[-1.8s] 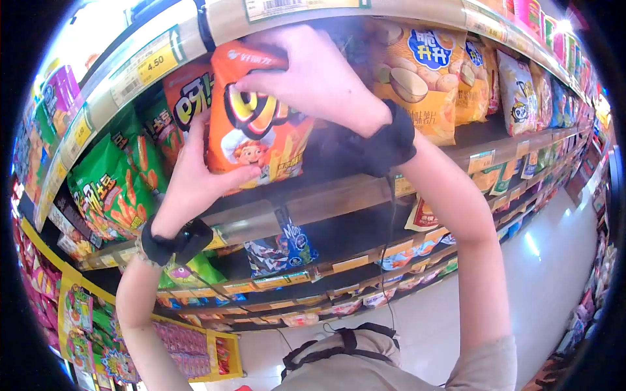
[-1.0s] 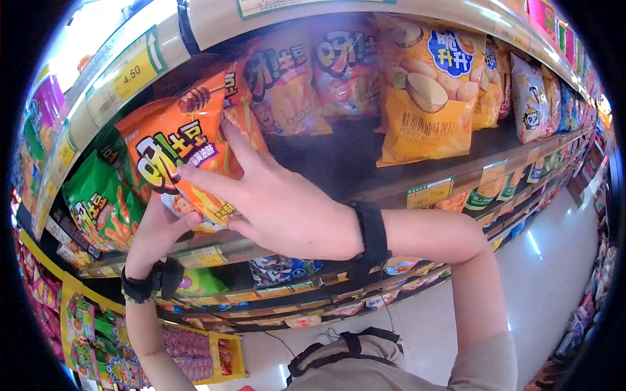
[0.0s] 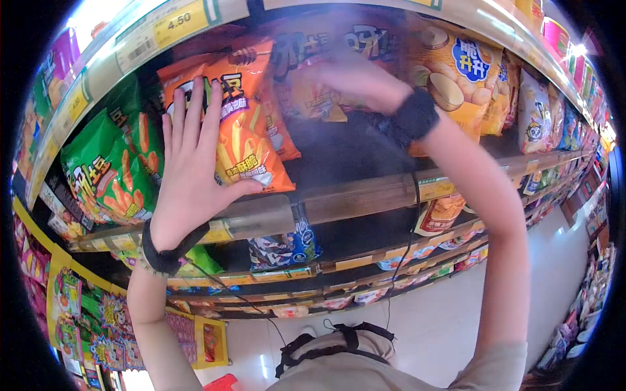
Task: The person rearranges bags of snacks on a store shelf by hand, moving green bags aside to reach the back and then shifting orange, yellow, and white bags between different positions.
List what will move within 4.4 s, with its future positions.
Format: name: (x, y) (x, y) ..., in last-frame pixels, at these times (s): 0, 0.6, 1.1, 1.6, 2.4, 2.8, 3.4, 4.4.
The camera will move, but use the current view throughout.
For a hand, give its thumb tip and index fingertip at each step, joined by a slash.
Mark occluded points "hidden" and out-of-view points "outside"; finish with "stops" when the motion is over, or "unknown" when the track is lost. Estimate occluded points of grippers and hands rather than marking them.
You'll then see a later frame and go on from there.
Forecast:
orange potato stick bag: (227, 122) (212, 129) (210, 130) (206, 128) (221, 138) (208, 146) (208, 146) (255, 121)
red-orange potato stick bag: (277, 122) (277, 122) (277, 122) (277, 122) (277, 122) (277, 122) (204, 94) (239, 111)
yellow potato stick bag: (305, 73) (305, 80) (309, 79) (326, 89) (352, 93) (353, 89) (360, 101) (329, 89)
left hand: (249, 176)/(218, 82) (251, 172)/(220, 79) (241, 177)/(211, 86) (242, 173)/(213, 83) (249, 136)/(186, 77) (277, 108)/(218, 97) (200, 79)/(225, 85) (206, 69)/(225, 70)
right hand: (300, 80)/(303, 67) (287, 63)/(291, 55) (318, 54)/(325, 50) (349, 56)/(361, 59) (386, 69)/(395, 70) (387, 63)/(396, 64) (412, 63)/(433, 57) (262, 94)/(267, 87)

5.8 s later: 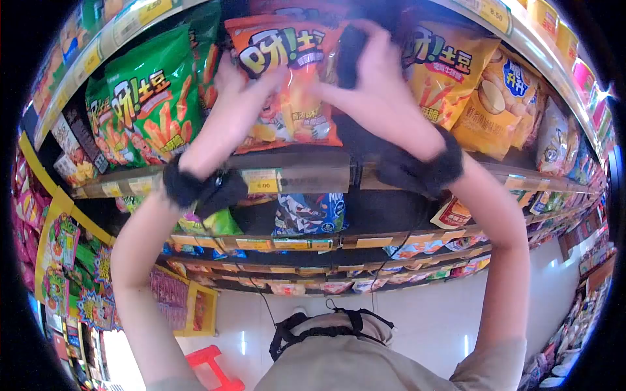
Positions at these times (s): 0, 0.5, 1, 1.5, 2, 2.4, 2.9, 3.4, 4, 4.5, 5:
yellow potato stick bag: (442, 76) (448, 87) (482, 94) (481, 97) (415, 78) (412, 76) (428, 76) (421, 64) stops
yellow potato stick bag: hidden hidden (401, 72) (386, 67) hidden hidden hidden hidden hidden hidden hidden
yellow potato chip bag: (499, 106) (499, 106) (499, 106) (499, 106) (499, 106) (499, 106) (499, 106) (491, 97) (484, 95) (520, 107) (495, 102)
yellow potato chip bag: hidden hidden hidden hidden hidden hidden (526, 106) (526, 106) (526, 106) (512, 107) (500, 102)
left hand: (286, 67)/(247, 46) (425, 94)/(397, 71) (388, 26)/(397, 41) (383, 22)/(390, 38) (363, 16)/(372, 32) (395, 12)/(399, 36) (425, 110)/(443, 71) (432, 131)/(440, 84) (449, 245)/(466, 200) (511, 196)/(530, 157) (477, 120)/(510, 69)
right hand: (322, 79)/(363, 30) (438, 86)/(486, 58) (481, 101)/(520, 79) (483, 110)/(512, 82) (444, 83)/(442, 61) (423, 75)/(427, 61) (517, 117)/(526, 93) (496, 100)/(514, 88) (487, 97)/(476, 75) (529, 109)/(541, 93) (532, 116)/(524, 109)

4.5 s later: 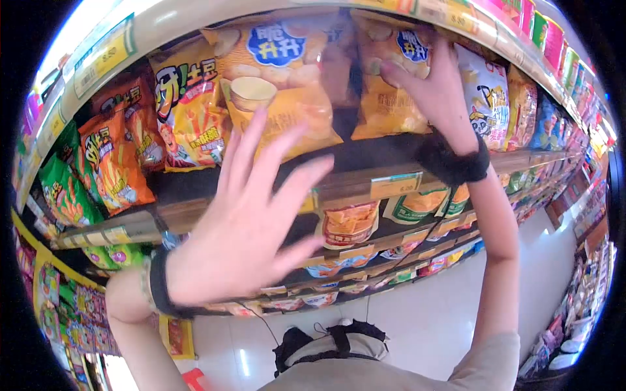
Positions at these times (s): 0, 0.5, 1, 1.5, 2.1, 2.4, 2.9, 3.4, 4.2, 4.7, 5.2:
yellow potato chip bag: (274, 88) (297, 91) (289, 94) (281, 96) (271, 89) (288, 98) (315, 114) (339, 129) stops
yellow potato chip bag: (393, 78) (388, 79) (388, 80) (394, 80) (381, 85) (292, 91) (275, 105) (270, 101) (276, 101) (269, 103) (271, 100)
left hand: (301, 230)/(325, 159) (291, 123)/(309, 31) (287, 131)/(286, 42) (271, 157)/(283, 93) (284, 134)/(285, 80) (241, 118)/(239, 95) (261, 115)/(232, 95) (263, 137)/(197, 62) (281, 187)/(280, 79) (271, 137)/(190, 73) (271, 119)/(245, 95)
right hand: (374, 70)/(411, 37) (418, 80)/(405, 75) (418, 90)/(413, 71) (424, 86)/(420, 58) (409, 89)/(405, 67) (307, 95)/(321, 61) (283, 116)/(299, 78) (348, 44)/(343, 38) (316, 51)/(315, 43) (325, 59)/(328, 52) (311, 73)/(315, 67)

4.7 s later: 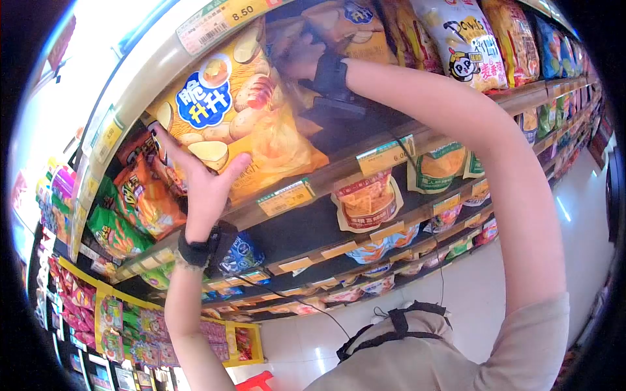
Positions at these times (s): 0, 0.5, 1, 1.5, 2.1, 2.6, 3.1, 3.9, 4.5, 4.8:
yellow potato chip bag: (235, 122) (243, 116) (249, 110) (260, 102) (258, 104) (250, 110) (238, 115) (244, 111) (249, 108) (249, 108)
yellow potato chip bag: (354, 31) (354, 31) (354, 31) (364, 41) (363, 44) (312, 72) (316, 63) (315, 63) (343, 48) (343, 48)
yellow potato chip bag: (289, 54) (290, 56) (309, 56) (309, 53) (309, 53) (309, 53) (309, 53) hidden hidden hidden
left hand: (242, 148)/(169, 123) (241, 134)/(224, 120) (248, 122)/(177, 102) (278, 164)/(277, 81) (267, 158)/(268, 81) (266, 159)/(262, 84) (251, 169)/(245, 103) unknown
right hand: (289, 61)/(292, 53) (288, 76)/(291, 69) (318, 65)/(322, 61) (356, 35)/(366, 23) (376, 36)/(389, 25) (335, 69)/(348, 59) (315, 79)/(342, 47) (293, 81)/(322, 59) (497, 50)/(504, 25) (498, 62)/(490, 40)

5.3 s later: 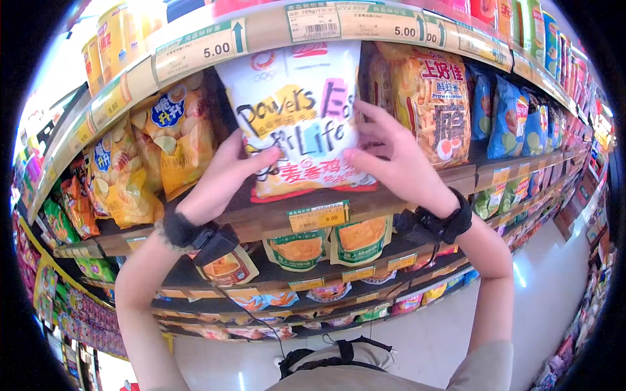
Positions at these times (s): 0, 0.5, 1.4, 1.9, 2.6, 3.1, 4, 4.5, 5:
white panda snack bag: (301, 122) (230, 134) stops
left hand: (278, 146)/(273, 129) (209, 154)/(207, 145) (225, 143)/(211, 136) (198, 154)/(186, 137) (256, 340)/(252, 337) (242, 346)/(238, 342) outside outside outside
right hand: (346, 155)/(355, 102) (262, 173)/(268, 123) (242, 155)/(259, 112) (264, 166)/(269, 114) (431, 295)/(428, 295) (399, 305)/(396, 313) (330, 379)/(322, 387) outside outside

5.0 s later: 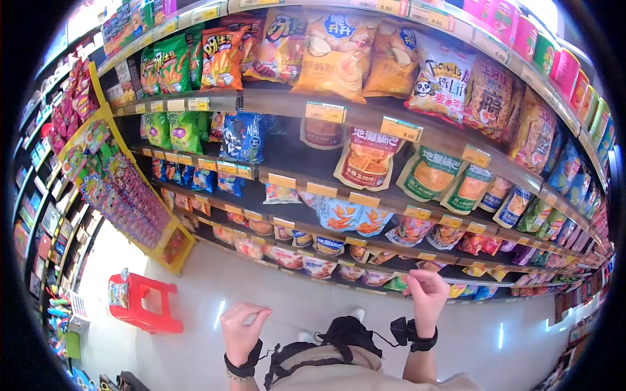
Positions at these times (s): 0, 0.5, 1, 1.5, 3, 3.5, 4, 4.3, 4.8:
yellow potato chip bag: (394, 61) (394, 61) (394, 61) (394, 61) (394, 61) (394, 61) (401, 59) (408, 60) (415, 64)
white panda snack bag: (441, 78) (441, 78) (441, 78) (441, 78) (478, 97) (501, 110) (502, 101) stops
left hand: (265, 309)/(264, 305) (272, 320)/(272, 318) (267, 327)/(265, 326) (312, 321)/(309, 320) (487, 118)/(477, 100) (488, 122)/(476, 87) (416, 66)/(407, 63) (419, 65)/(413, 59) (429, 64)/(425, 59)
right hand: (409, 275)/(411, 270) (404, 282)/(405, 276) (396, 281)/(387, 278) (429, 286)/(422, 283) (496, 116)/(500, 107) (513, 120)/(526, 106) (414, 56)/(413, 64) (424, 42)/(412, 52) (440, 43)/(423, 41)

